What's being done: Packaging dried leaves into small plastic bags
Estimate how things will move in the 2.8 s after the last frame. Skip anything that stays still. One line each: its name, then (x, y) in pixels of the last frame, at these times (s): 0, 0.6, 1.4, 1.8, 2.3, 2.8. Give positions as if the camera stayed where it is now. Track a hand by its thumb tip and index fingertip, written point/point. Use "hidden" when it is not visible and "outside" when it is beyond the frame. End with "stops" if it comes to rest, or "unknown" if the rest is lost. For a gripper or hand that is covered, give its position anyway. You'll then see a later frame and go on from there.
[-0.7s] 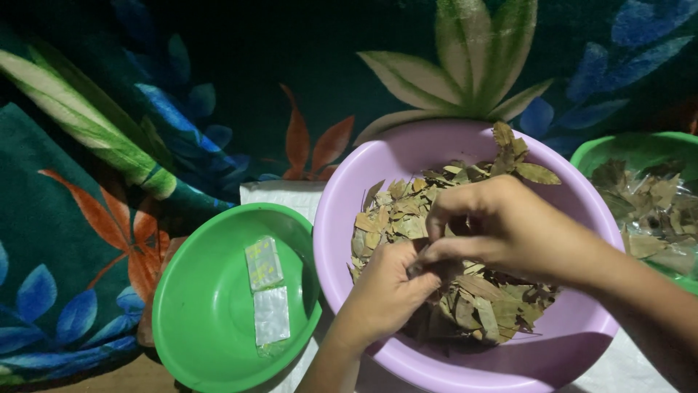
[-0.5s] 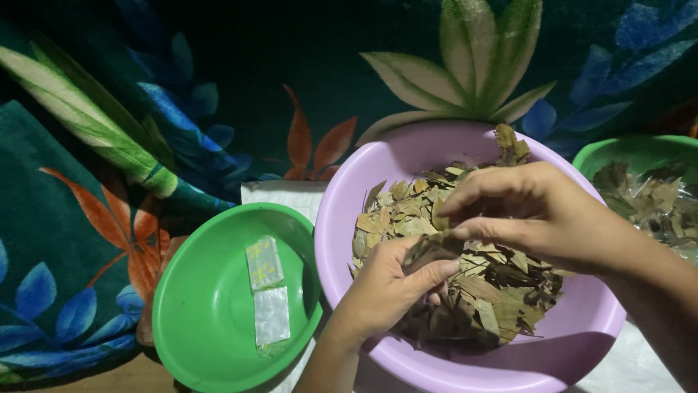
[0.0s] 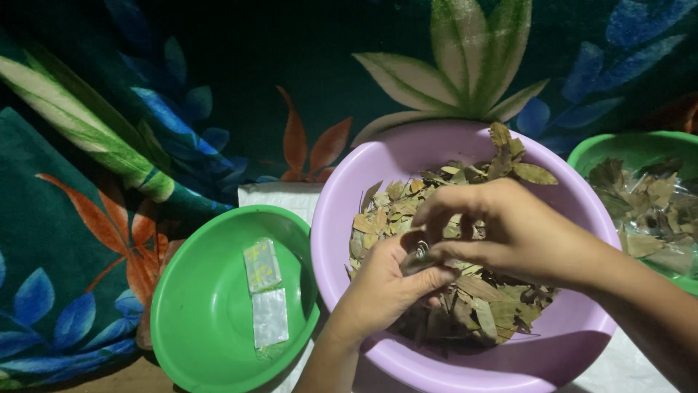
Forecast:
small clear plastic bag of dried leaves: (421, 260) (434, 223) (430, 231) (447, 229) (458, 231) (440, 250)
left hand: (457, 275)/(450, 262) (425, 242)/(430, 214) (424, 238)/(417, 215) (429, 246)/(415, 225) (429, 252)/(418, 234) (433, 256)/(422, 217)
right hand: (430, 257)/(419, 234) (462, 209)/(463, 178) (458, 228)/(444, 194) (466, 223)/(476, 226) (487, 230)/(506, 238) (470, 261)/(466, 255)

